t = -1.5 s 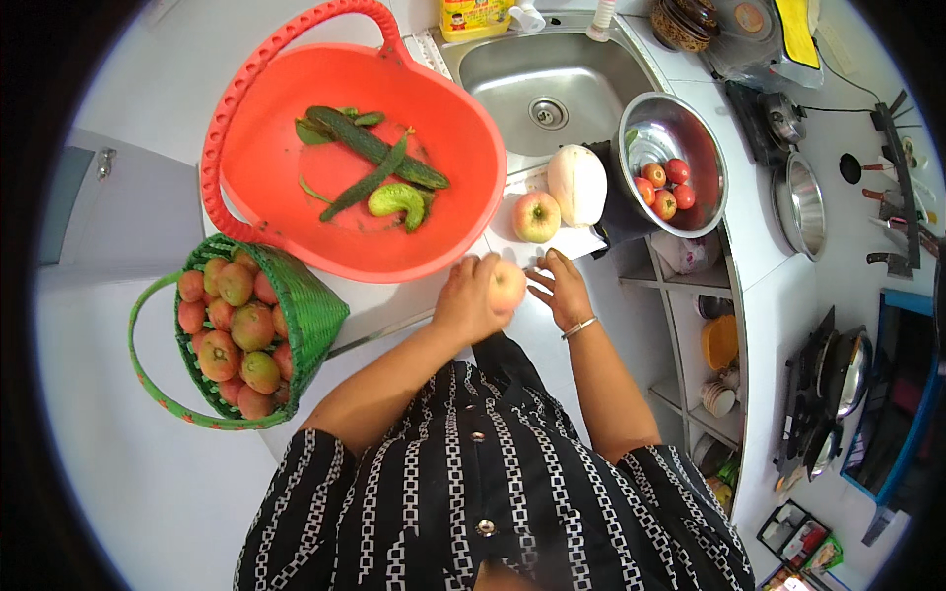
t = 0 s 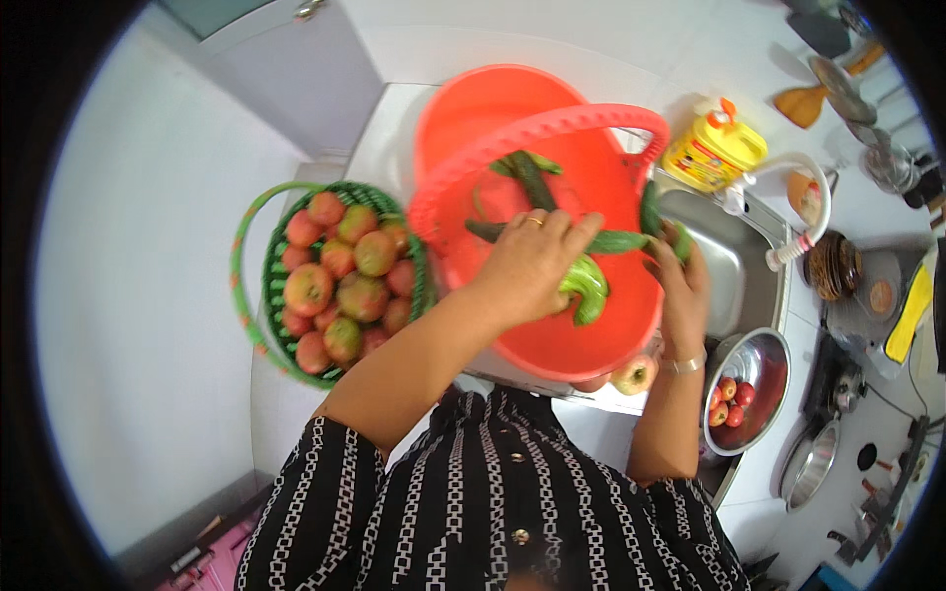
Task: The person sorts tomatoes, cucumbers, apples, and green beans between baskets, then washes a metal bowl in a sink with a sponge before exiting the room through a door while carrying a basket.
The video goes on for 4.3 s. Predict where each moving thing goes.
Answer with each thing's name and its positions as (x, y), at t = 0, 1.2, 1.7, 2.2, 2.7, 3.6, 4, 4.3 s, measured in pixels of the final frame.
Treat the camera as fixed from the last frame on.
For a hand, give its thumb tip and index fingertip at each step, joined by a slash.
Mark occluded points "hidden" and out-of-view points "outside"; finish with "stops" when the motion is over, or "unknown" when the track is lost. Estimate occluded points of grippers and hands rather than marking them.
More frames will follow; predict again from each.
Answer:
long thick cucumber: (532, 183) (532, 183) (532, 183) (532, 183) (561, 219) (351, 256) (358, 296) (358, 296)
thin dark cucumber: (569, 236) (322, 233) (293, 246) hidden hidden (264, 276) stops
curved light green cucumber: (587, 284) (324, 267) (323, 279) (321, 229) (299, 249) stops
small pale green cucumber: hidden hidden (568, 158) (360, 357) stops
curled dark cucumber: (656, 219) (337, 303) (335, 263) (336, 291) stops
left hand: (570, 290)/(592, 218) (326, 297)/(312, 233) (319, 299)/(316, 262) (316, 232)/(316, 203) (292, 268)/(281, 236) (262, 295)/(278, 259) (239, 276)/(247, 244) (331, 405)/(316, 413)
right hand: (663, 242)/(662, 224) (555, 177)/(568, 163) (576, 194)/(582, 186) (397, 324)/(392, 298) (561, 241)/(575, 220) (363, 305)/(394, 277) (477, 359)/(495, 335) (642, 407)/(652, 397)

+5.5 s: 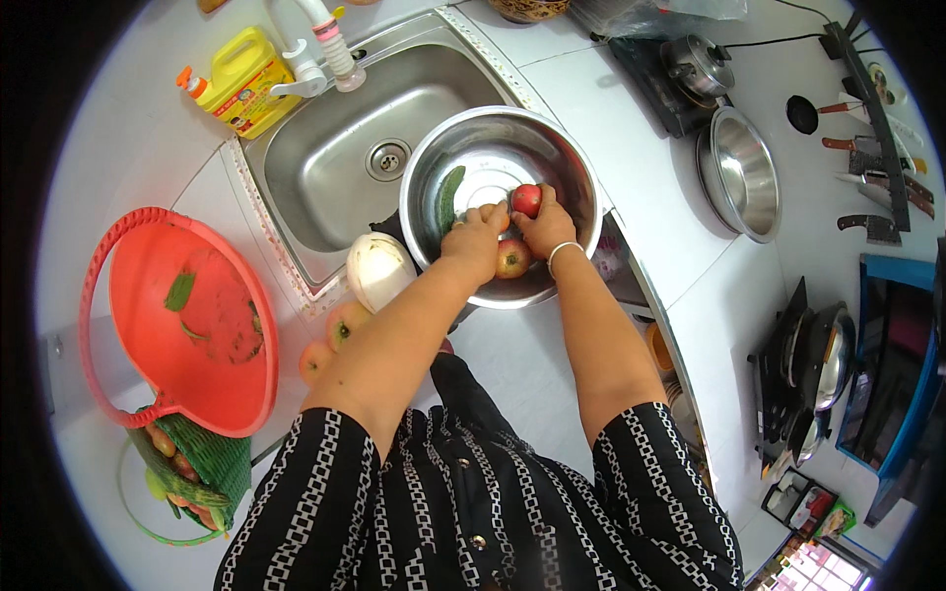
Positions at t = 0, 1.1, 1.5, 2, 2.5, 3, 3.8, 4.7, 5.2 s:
green woven basket: (197, 465) (197, 465) (197, 465) (197, 465) (197, 465) (197, 465) (175, 492) outside (469, 489)
bunch of red tomatoes: (513, 229) (545, 184) (171, 221) (168, 512) (230, 394) (263, 347) (480, 312) stops
left hand: (486, 260)/(499, 203) (478, 242)/(446, 188) unknown
right hand: (516, 218)/(541, 187) (517, 183)/(494, 184) (94, 460)/(87, 419) outside/(158, 579) (178, 522)/(168, 491) (188, 508)/(170, 499) (187, 538)/(174, 523) outside (453, 512)/(457, 497)

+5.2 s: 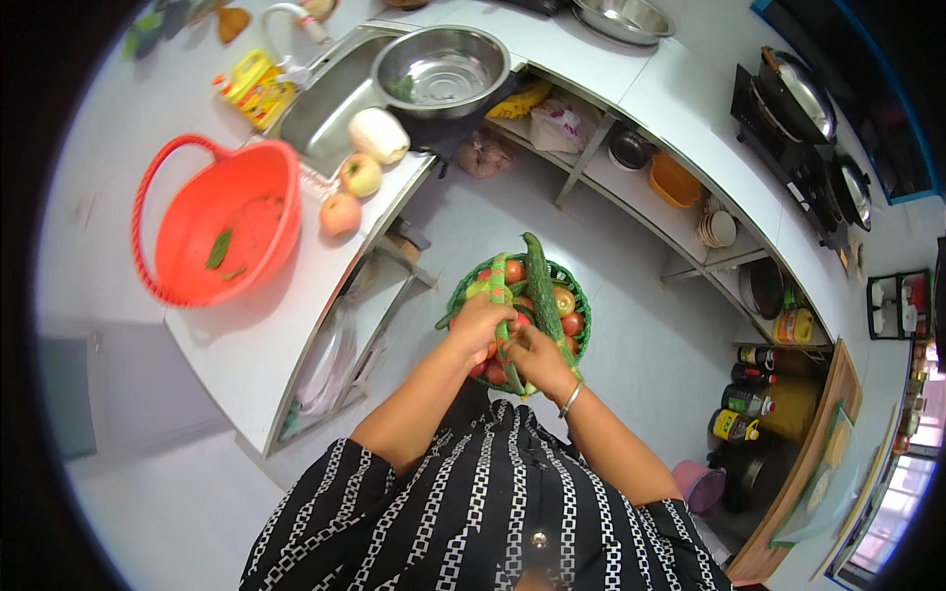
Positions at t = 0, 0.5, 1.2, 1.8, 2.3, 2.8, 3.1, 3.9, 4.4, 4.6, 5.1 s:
green woven basket: (517, 321) (478, 202) (452, 193) (449, 175) (449, 175) (449, 175) (449, 175) (449, 175) (435, 184) (433, 181) (429, 179)
steel bowl: (440, 72) (440, 72) (440, 72) (440, 72) (518, 130) (515, 189) (510, 195) (498, 203) (513, 208) (509, 204) (499, 202)
small dark cucumber: hidden (400, 97) (400, 97) (400, 97) (400, 97) (400, 97) (518, 205) hidden hidden hidden hidden
left hand: (512, 310)/(514, 303) (474, 210)/(474, 202) (421, 174)/(417, 166) (488, 133)/(487, 116) (465, 158)/(471, 150) (485, 222)/(484, 217) (488, 225)/(484, 221) (487, 236)/(479, 229) (446, 205)/(457, 210) (446, 203)/(449, 201) (424, 191)/(427, 194)
right hand: (504, 344)/(507, 333) (477, 203)/(468, 196) (452, 155)/(447, 149) (497, 100)/(498, 83) (555, 189)/(547, 180) (541, 229)/(529, 219) (529, 214)/(523, 213) (503, 180)/(501, 168) (550, 198)/(554, 194) (546, 196)/(551, 193) (537, 194)/(543, 192)

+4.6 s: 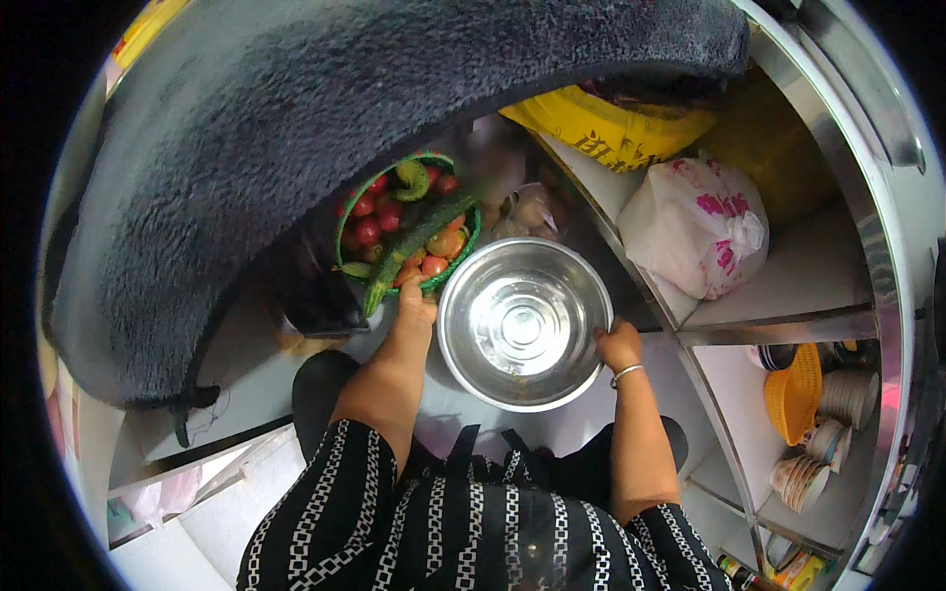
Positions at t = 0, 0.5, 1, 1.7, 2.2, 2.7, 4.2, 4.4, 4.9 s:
green woven basket: (406, 225) (405, 216) hidden hidden hidden hidden (354, 188) (354, 188) hidden
steel bowl: (525, 324) (504, 320) (532, 445) outside hidden hidden hidden hidden hidden
left hand: (423, 267)/(431, 263) (393, 233)/(400, 236) (411, 408)/(414, 368) unknown
right hand: (596, 331)/(605, 325) (581, 326)/(593, 323) (669, 456)/(663, 428) unknown

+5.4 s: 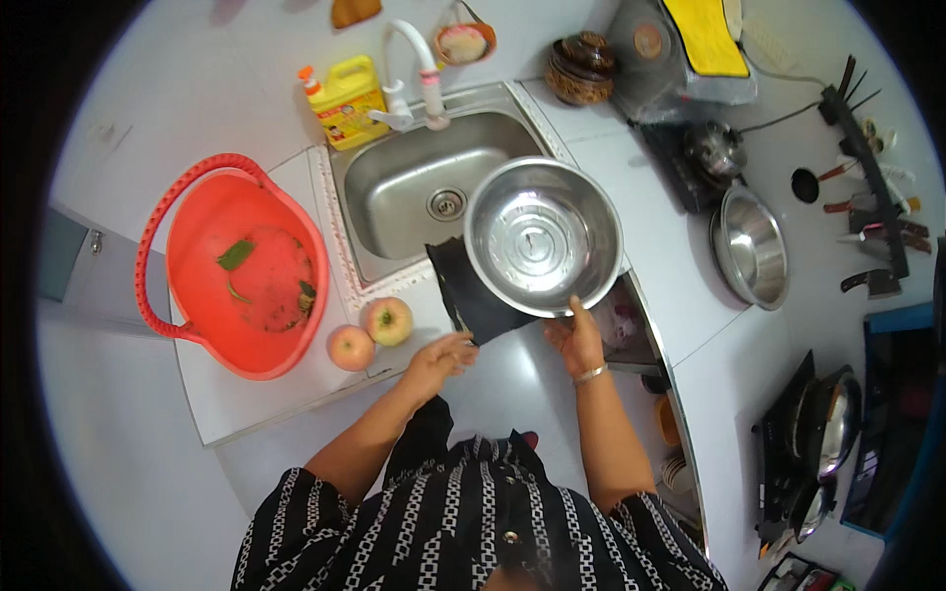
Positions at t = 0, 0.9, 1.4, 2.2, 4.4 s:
steel bowl: (542, 236) (463, 168) (482, 152) (495, 166) (538, 117)
left hand: (462, 347)/(474, 342) (393, 135)/(389, 125) (397, 198)/(383, 194) (445, 214)/(434, 197) (456, 170)/(457, 177)
right hand: (574, 303)/(564, 304) (513, 207)/(506, 211) (523, 192)/(521, 198) (543, 215)/(535, 216) (596, 112)/(609, 92)

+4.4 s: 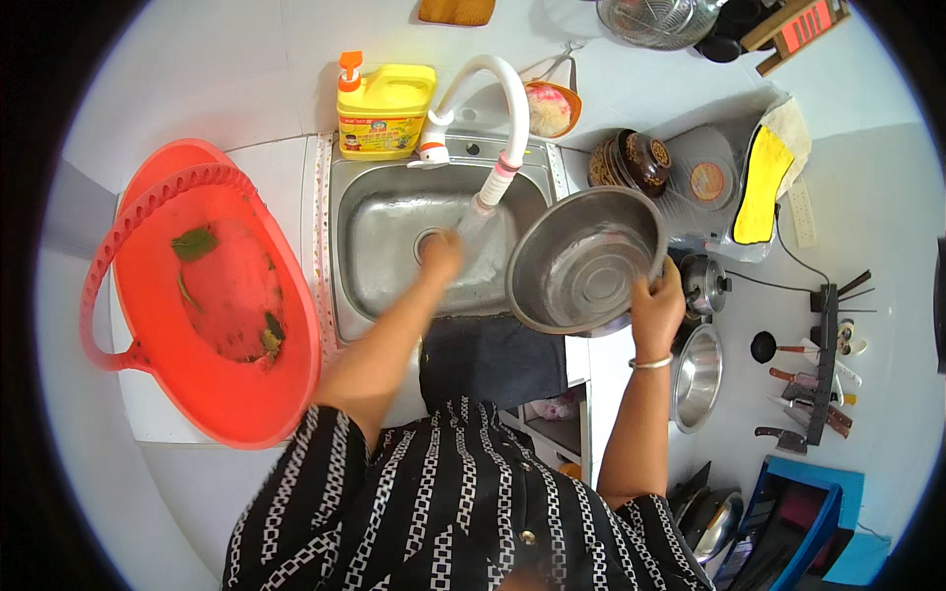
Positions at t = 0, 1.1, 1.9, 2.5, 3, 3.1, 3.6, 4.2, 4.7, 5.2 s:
steel bowl: (587, 262) (532, 237) (601, 368) (606, 365) (602, 383) (596, 392) (711, 357) (692, 378) stops
dark grey and yellow cloth: (492, 362) (495, 371) (589, 347) (547, 360) (605, 367) (643, 364) (649, 428) (653, 422) (583, 396) (493, 332)
left hand: (461, 236)/(457, 239) (515, 311)/(546, 319) (542, 389)/(543, 370) (543, 392)/(542, 371) (537, 393)/(537, 372) (532, 403)/(533, 381) (673, 373)/(666, 366) (675, 375)/(666, 365) (521, 419)/(512, 407) (305, 391)/(301, 376)
right hand: (639, 275)/(659, 254) (501, 378)/(507, 349) (562, 365)/(557, 351) (552, 356)/(551, 337) (586, 380)/(589, 373) (627, 361)/(638, 355) (656, 434)/(653, 420) (662, 426)/(657, 421) (597, 394)/(589, 377) (408, 341)/(416, 315)

